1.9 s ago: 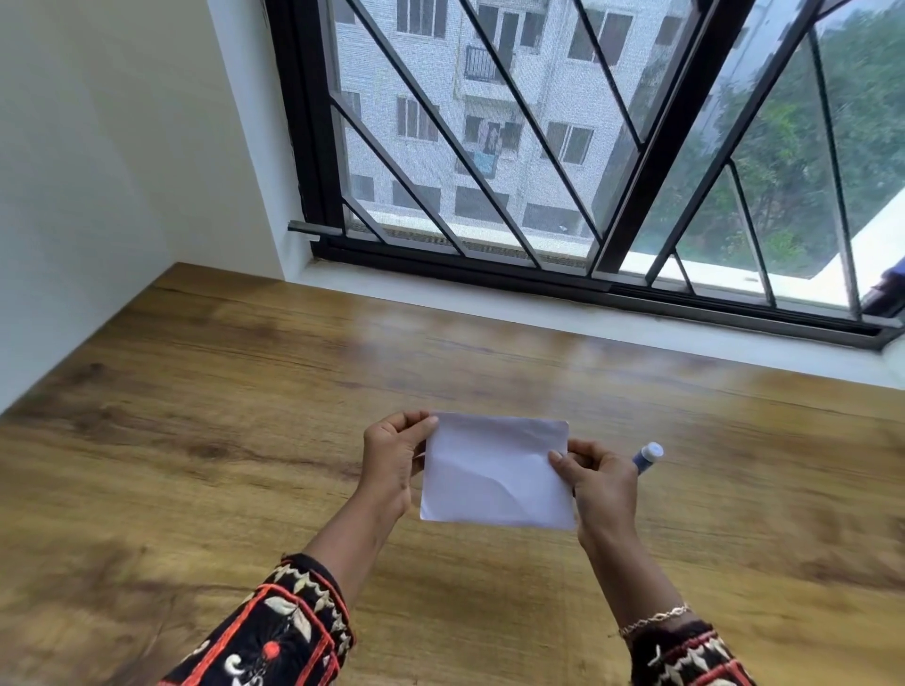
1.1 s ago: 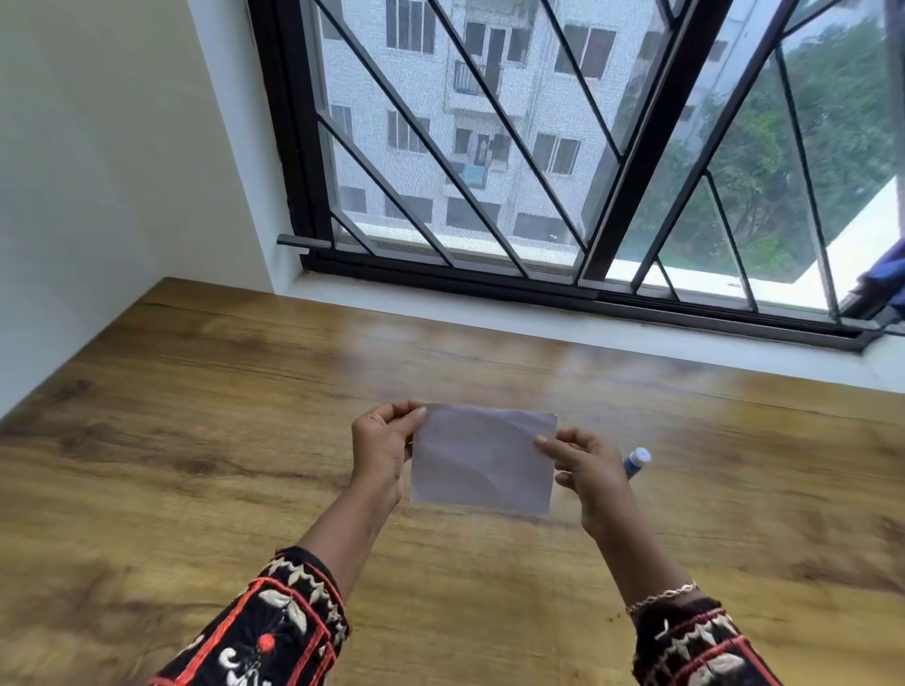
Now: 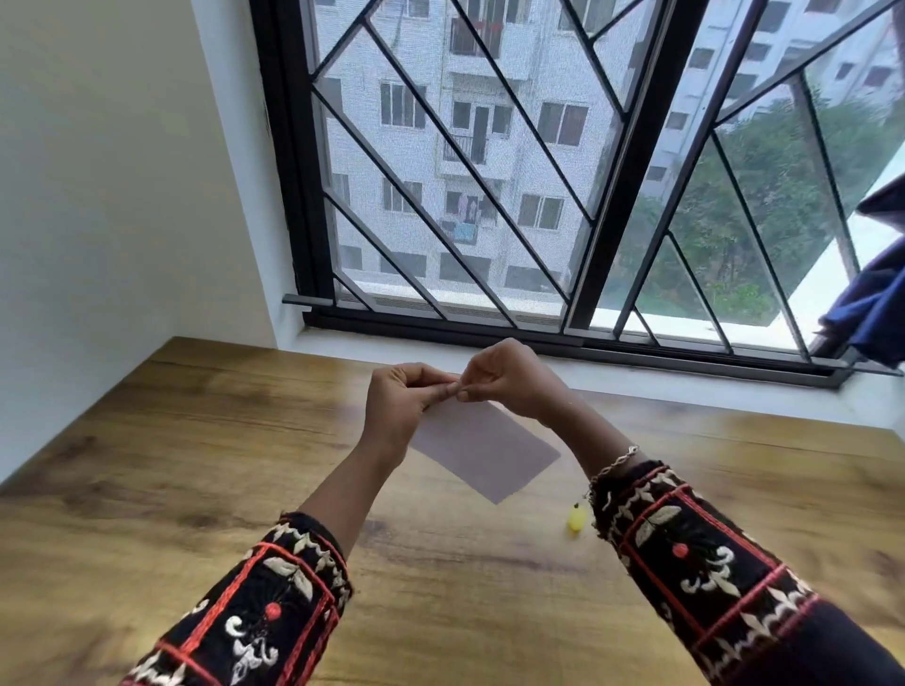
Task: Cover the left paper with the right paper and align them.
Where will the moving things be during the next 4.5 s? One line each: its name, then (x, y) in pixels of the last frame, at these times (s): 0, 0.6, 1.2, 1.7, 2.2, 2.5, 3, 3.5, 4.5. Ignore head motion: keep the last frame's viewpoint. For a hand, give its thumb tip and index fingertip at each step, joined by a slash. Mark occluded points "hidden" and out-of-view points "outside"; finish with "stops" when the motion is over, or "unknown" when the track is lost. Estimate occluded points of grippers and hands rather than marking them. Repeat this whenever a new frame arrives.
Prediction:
white bonded paper sheets: (482, 444) (482, 437) (493, 417) (494, 432) (493, 437) (488, 436) (505, 460) (499, 458) (500, 435)
left hand: (462, 389)/(461, 384) (440, 381)/(441, 377) (449, 376)/(445, 371) (519, 381)/(514, 381) (486, 369)/(490, 380) (471, 368)/(474, 379) (528, 405)/(525, 393) (514, 392)/(514, 395) (461, 368)/(462, 379)
right hand: (457, 399)/(460, 392) (512, 416)/(514, 412) (536, 396)/(541, 397) (513, 398)/(523, 403) (535, 422)/(538, 422) (548, 426)/(547, 424) (533, 415)/(537, 416) (516, 410)/(523, 411) (560, 446)/(562, 450)

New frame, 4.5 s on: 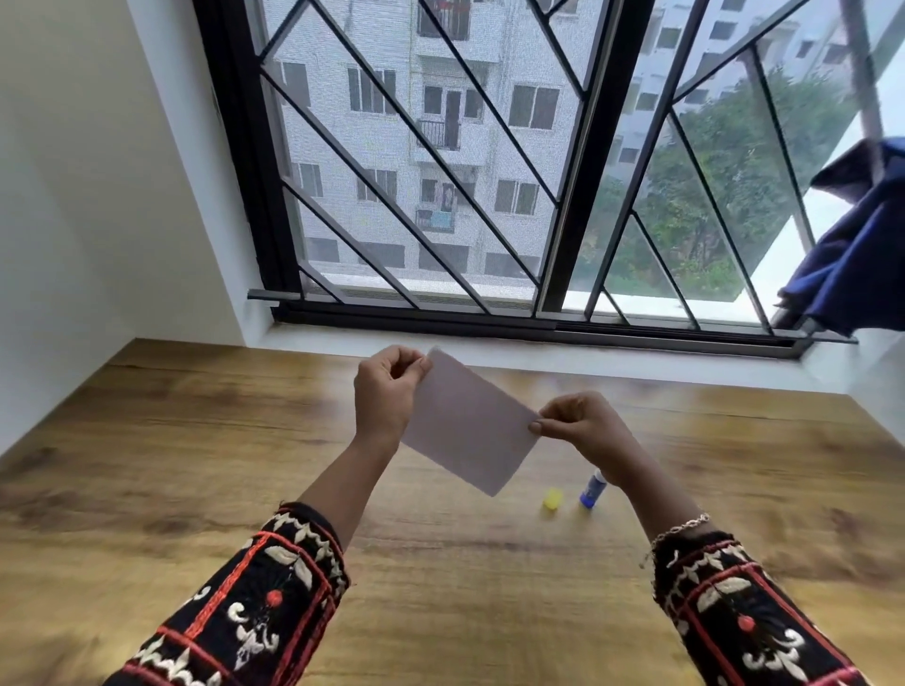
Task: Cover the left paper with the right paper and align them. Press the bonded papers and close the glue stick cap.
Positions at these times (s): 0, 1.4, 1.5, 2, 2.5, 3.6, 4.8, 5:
white bonded paper sheets: (470, 421) (476, 432) (476, 432) (466, 445) (458, 413) (421, 514) stops
left hand: (427, 357)/(429, 367) (472, 383)/(475, 390) (471, 381)/(473, 390) (467, 381)/(467, 388) (400, 392)/(374, 392) (381, 515)/(368, 473) (414, 529)/(411, 472) (403, 528)/(407, 476)
right hand: (530, 429)/(532, 433) (513, 425)/(514, 426) (517, 429)/(517, 429) (523, 441)/(523, 442) (520, 439)/(521, 442) (469, 520)/(476, 505) (424, 545)/(448, 481) (432, 514)/(460, 497)

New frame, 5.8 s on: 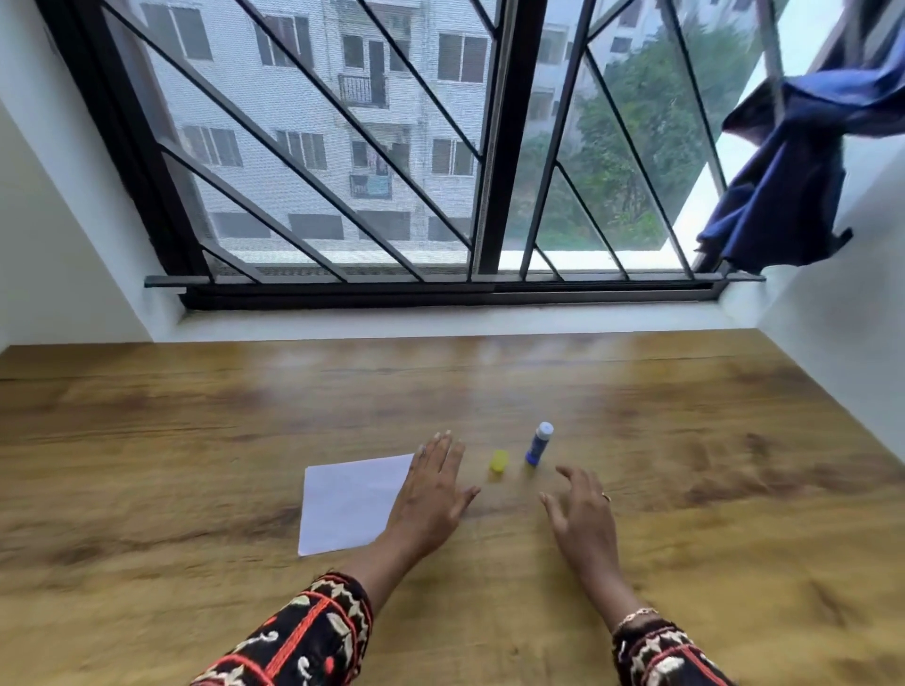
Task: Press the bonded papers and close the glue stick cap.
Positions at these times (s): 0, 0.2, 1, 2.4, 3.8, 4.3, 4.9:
blue glue stick: (539, 444) (539, 444) (503, 441) (475, 443) (458, 454) (466, 458) (465, 452)
left hand: (476, 476)/(461, 429) (483, 475)/(467, 428) (501, 456)/(488, 412) (484, 455)/(483, 451) (468, 464)/(462, 461) stops
right hand: (544, 498)/(557, 471) (536, 477)/(555, 448) (496, 457)/(500, 450) (456, 472)/(458, 451) (445, 482)/(440, 466) (445, 488)/(448, 463) (441, 480)/(450, 463)

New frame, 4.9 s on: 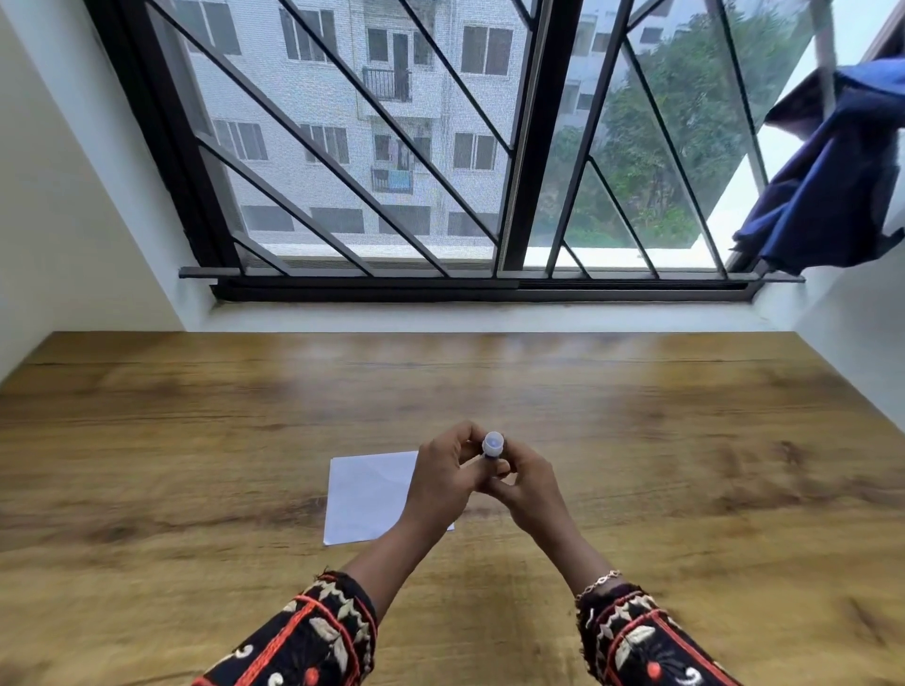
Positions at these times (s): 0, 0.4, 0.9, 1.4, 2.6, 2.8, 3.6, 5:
blue glue stick: (492, 450) (478, 443) (469, 447) (466, 450) (460, 457) (458, 460) (458, 479) (485, 472)
yellow glue stick cap: hidden hidden (522, 461) (523, 448) (486, 445) (484, 452) (475, 475) (495, 453)
left hand: (498, 460)/(494, 459) (489, 456)/(475, 452) (486, 459)/(468, 458) (476, 463)/(462, 461) (482, 467)/(484, 455) (479, 472)/(482, 459) (480, 489)/(486, 473) (424, 497)/(388, 439)
right hand: (466, 477)/(475, 460) (492, 476)/(507, 474) (528, 475)/(526, 443) (518, 459)/(512, 442) (477, 452)/(478, 431) (483, 459)/(480, 442) (476, 446)/(504, 491) (479, 468)/(492, 462)

